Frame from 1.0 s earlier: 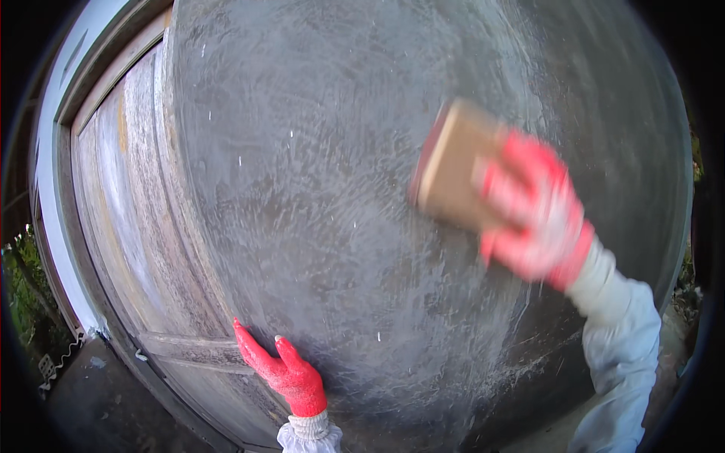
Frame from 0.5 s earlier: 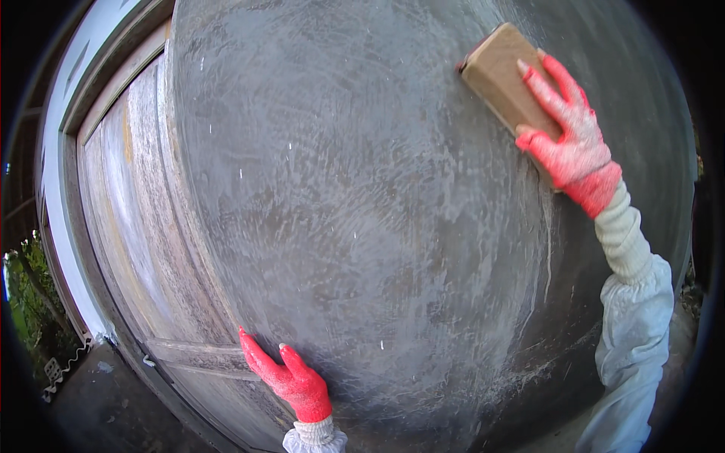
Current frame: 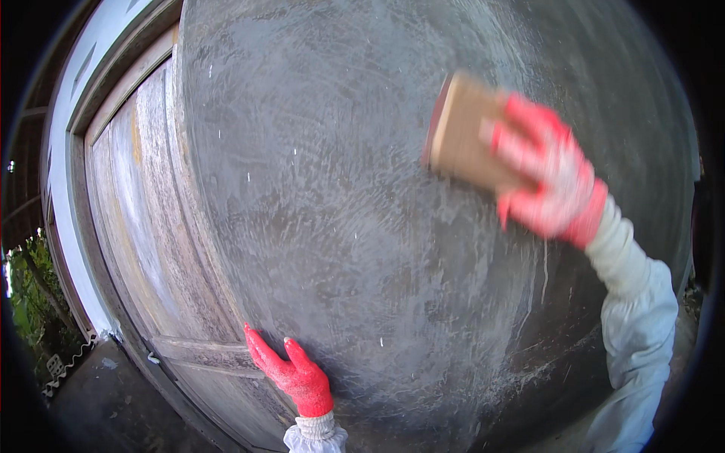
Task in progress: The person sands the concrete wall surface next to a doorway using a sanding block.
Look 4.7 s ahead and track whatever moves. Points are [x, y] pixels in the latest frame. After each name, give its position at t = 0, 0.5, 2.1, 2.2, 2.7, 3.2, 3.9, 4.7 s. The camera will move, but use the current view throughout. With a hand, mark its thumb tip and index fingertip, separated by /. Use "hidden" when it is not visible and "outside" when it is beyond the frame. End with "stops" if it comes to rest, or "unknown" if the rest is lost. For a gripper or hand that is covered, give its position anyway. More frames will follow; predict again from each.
brown sanding block: [489, 138] [446, 285] [399, 259] [365, 122] [387, 211] [384, 230] [238, 112] [323, 325]
left hand: [285, 344]/[250, 330] [297, 360]/[242, 348] [407, 295]/[426, 232] [387, 181]/[373, 95] [399, 256]/[420, 185] [381, 268]/[406, 202] [273, 152]/[227, 93] [310, 346]/[339, 317]
right hand: [508, 193]/[486, 134] [484, 311]/[436, 297] [461, 274]/[440, 237] [501, 209]/[481, 168] [539, 185]/[529, 141] [532, 188]/[524, 149] [532, 189]/[519, 154] [509, 212]/[490, 181]

